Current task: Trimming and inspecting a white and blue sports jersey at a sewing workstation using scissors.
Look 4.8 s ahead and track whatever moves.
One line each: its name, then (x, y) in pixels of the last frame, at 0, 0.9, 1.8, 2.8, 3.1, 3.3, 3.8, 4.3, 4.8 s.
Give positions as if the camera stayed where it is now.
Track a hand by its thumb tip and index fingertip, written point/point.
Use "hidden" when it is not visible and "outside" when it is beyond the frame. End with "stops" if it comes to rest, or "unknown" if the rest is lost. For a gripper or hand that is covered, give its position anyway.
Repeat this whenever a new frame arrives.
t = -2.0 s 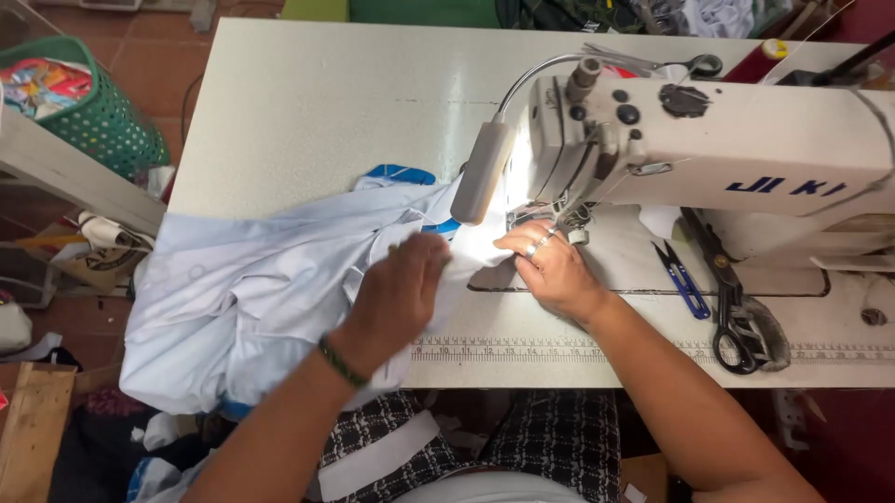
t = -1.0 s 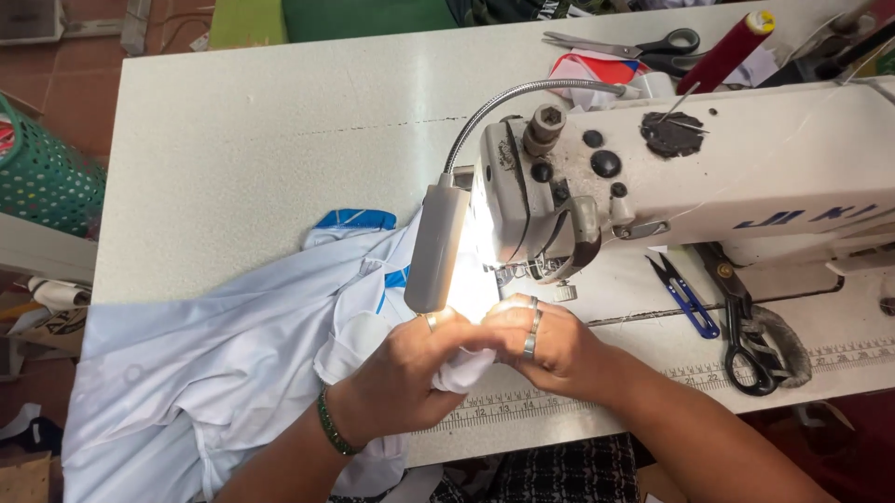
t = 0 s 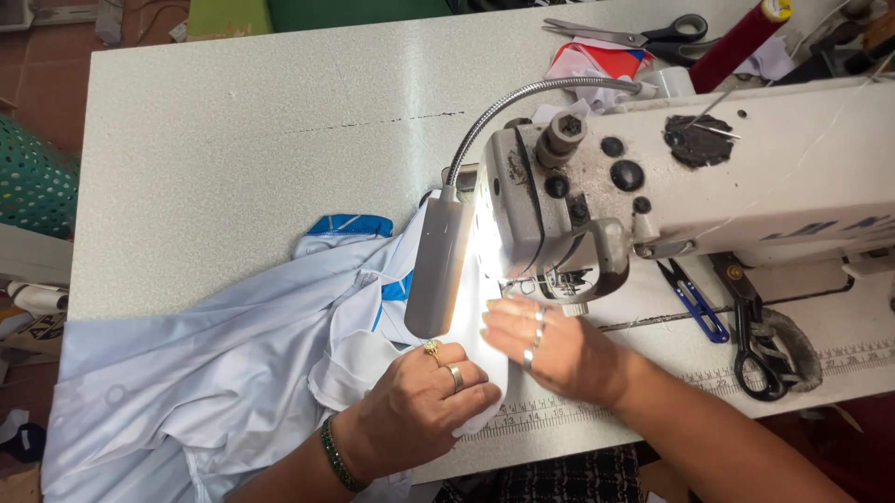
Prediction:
white and blue sports jersey: (259, 363) (256, 348) (265, 349) (244, 361) (232, 382) (223, 397) (240, 384) (268, 364) (263, 350)
left hand: (454, 380)/(487, 393) (442, 322)/(460, 297) (481, 353)/(492, 352) (454, 366)/(441, 342) (398, 362)/(387, 361) (391, 347)/(399, 361) (439, 305)/(410, 313) (466, 387)/(493, 346) (470, 370)/(498, 381)
right hand: (515, 332)/(483, 339) (484, 327)/(476, 316) (499, 337)/(482, 323) (482, 314)/(475, 311) (482, 319)/(476, 316) (486, 322)/(479, 318) (484, 316)/(478, 310) (496, 355)/(482, 348) (506, 307)/(477, 303)

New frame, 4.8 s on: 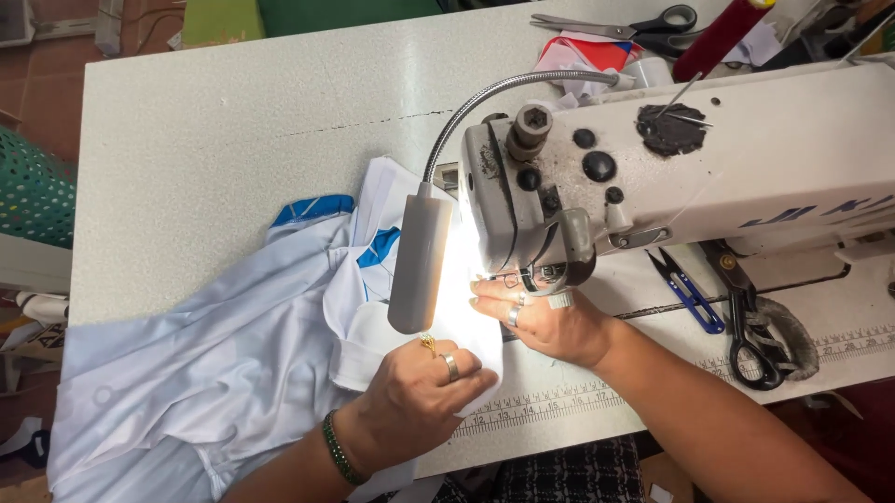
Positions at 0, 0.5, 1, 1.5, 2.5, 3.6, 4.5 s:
white and blue sports jersey: (259, 349) (262, 343) (257, 334) (262, 336) (247, 345) (237, 388) (251, 359)
left hand: (463, 365)/(491, 375) (470, 345)/(481, 354) (451, 310)/(454, 295) (480, 340)/(489, 339) (459, 325)/(461, 293) (437, 320)/(417, 312) (466, 369)/(479, 317)
right hand: (500, 302)/(472, 299) (479, 351)/(481, 353) (481, 324)/(471, 315) (492, 314)/(474, 307) (480, 312)/(473, 305) (485, 311)/(470, 300) (481, 356)/(473, 354)

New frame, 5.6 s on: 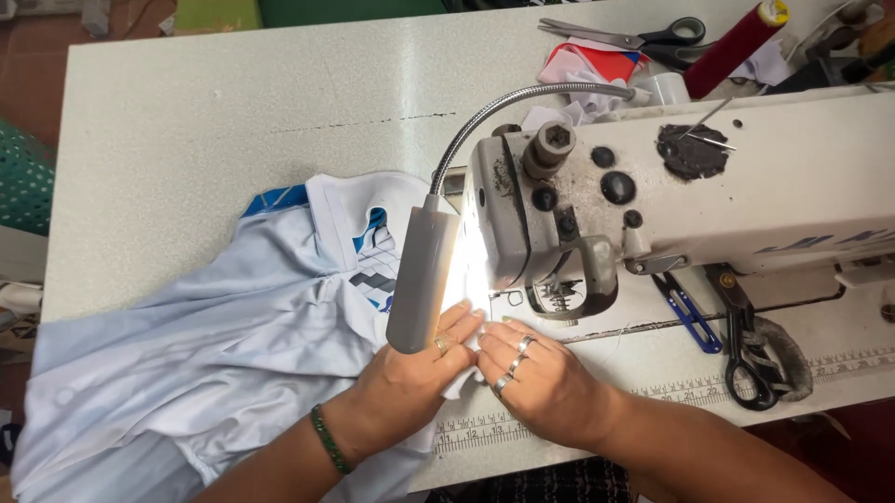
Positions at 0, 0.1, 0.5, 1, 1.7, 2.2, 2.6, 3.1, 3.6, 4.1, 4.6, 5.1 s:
white and blue sports jersey: (266, 342) (267, 341) (253, 343) (264, 343) (263, 340) (256, 335) (217, 374) (226, 397) (238, 374) (253, 377) (258, 367) (258, 362)
left hand: (464, 356)/(468, 353) (453, 346)/(452, 357) (440, 315)/(452, 313) (475, 352)/(462, 356) (463, 349)/(469, 359) (458, 310)/(460, 296) (368, 339)/(376, 321) (417, 335)/(399, 327) (434, 358)/(443, 352) (487, 405)/(476, 358) (490, 428)/(484, 417) (433, 370)/(459, 370)
right hand: (485, 360)/(477, 358) (486, 355)/(477, 351) (485, 327)/(472, 314) (491, 322)/(471, 297) (491, 339)/(472, 336) (479, 337)/(468, 327) (476, 331)/(468, 324) (484, 328)/(466, 321) (481, 328)/(463, 322) (477, 384)/(478, 375) (497, 325)/(479, 320) (485, 381)/(481, 376)

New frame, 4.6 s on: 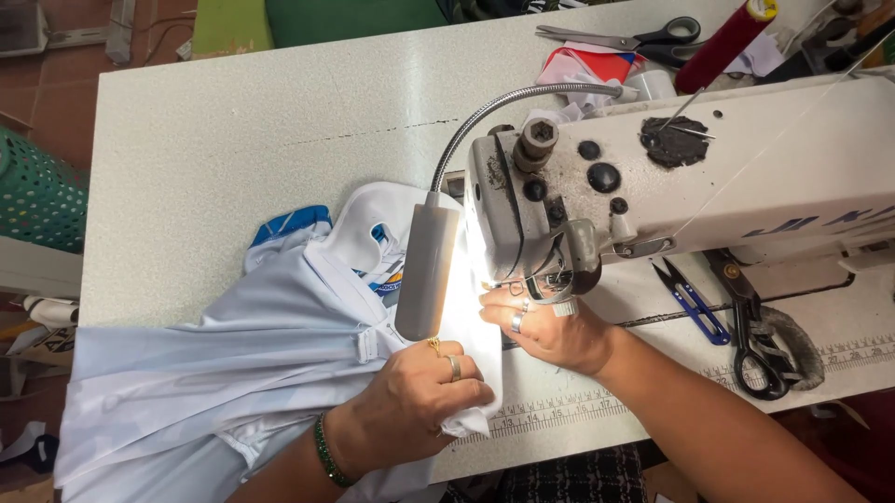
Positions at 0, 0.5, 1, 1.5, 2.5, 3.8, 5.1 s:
left hand: (491, 409)/(487, 400) (438, 360)/(463, 359) (453, 319)/(462, 302) (468, 349)/(485, 347) (468, 344)/(495, 351) (468, 349)/(466, 334) (465, 331)/(474, 301)
right hand: (499, 316)/(482, 311) (488, 368)/(484, 363) (484, 324)/(474, 312) (504, 324)/(475, 312) (491, 318)/(477, 312) (491, 348)/(475, 343) (484, 341)/(478, 335)

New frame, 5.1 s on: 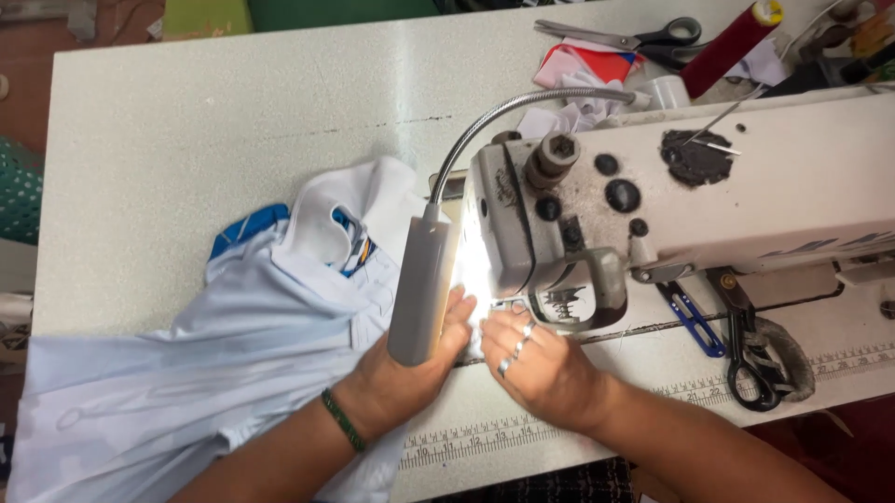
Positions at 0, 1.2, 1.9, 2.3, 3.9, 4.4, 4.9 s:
white and blue sports jersey: (252, 349) (251, 345) (248, 355) (252, 351) (234, 326) (255, 307) (271, 316)
left hand: (463, 336)/(472, 303) (482, 342)/(486, 344) (470, 333)/(482, 319) (465, 318)/(469, 290) (377, 232)/(392, 204) (390, 226)/(417, 202) (450, 240)/(461, 225)
right hand: (486, 349)/(479, 343) (496, 345)/(488, 336) (497, 339)/(484, 331) (506, 334)/(487, 321) unknown

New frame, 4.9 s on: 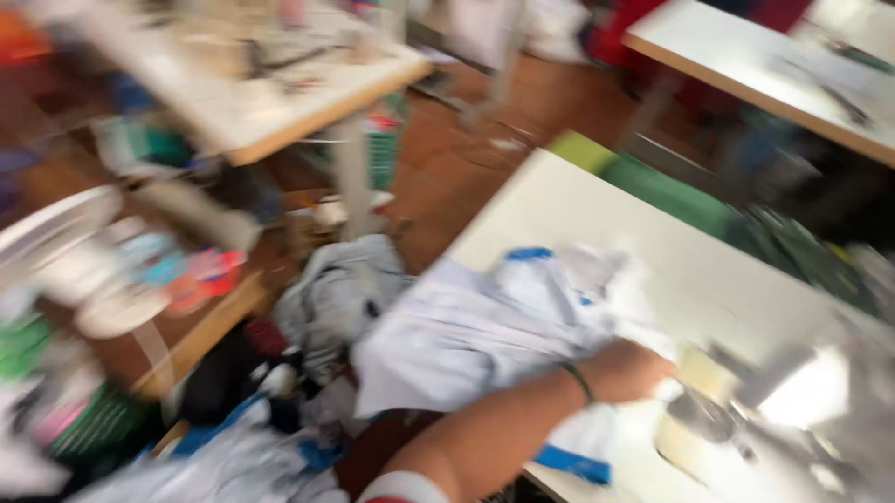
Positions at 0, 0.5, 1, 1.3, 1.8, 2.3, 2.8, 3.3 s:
white and blue sports jersey: (496, 335) (517, 351) (531, 346) (536, 347) (539, 349) (544, 348) (555, 349) (532, 368)
blue thread snips: hidden (699, 465) (727, 494) (708, 483) (686, 443) (682, 443) outside outside
left hand: (664, 384)/(676, 381) (651, 416)/(653, 416) (670, 416)/(668, 423) (675, 421)/(675, 425) (677, 425)/(677, 427) (677, 424)/(677, 428) (704, 444)/(708, 432) outside
right hand: (722, 482)/(717, 455) (695, 466)/(704, 460) (714, 492)/(709, 464) (687, 485)/(673, 473) (679, 451)/(669, 448) (680, 457)/(665, 453) outside outside

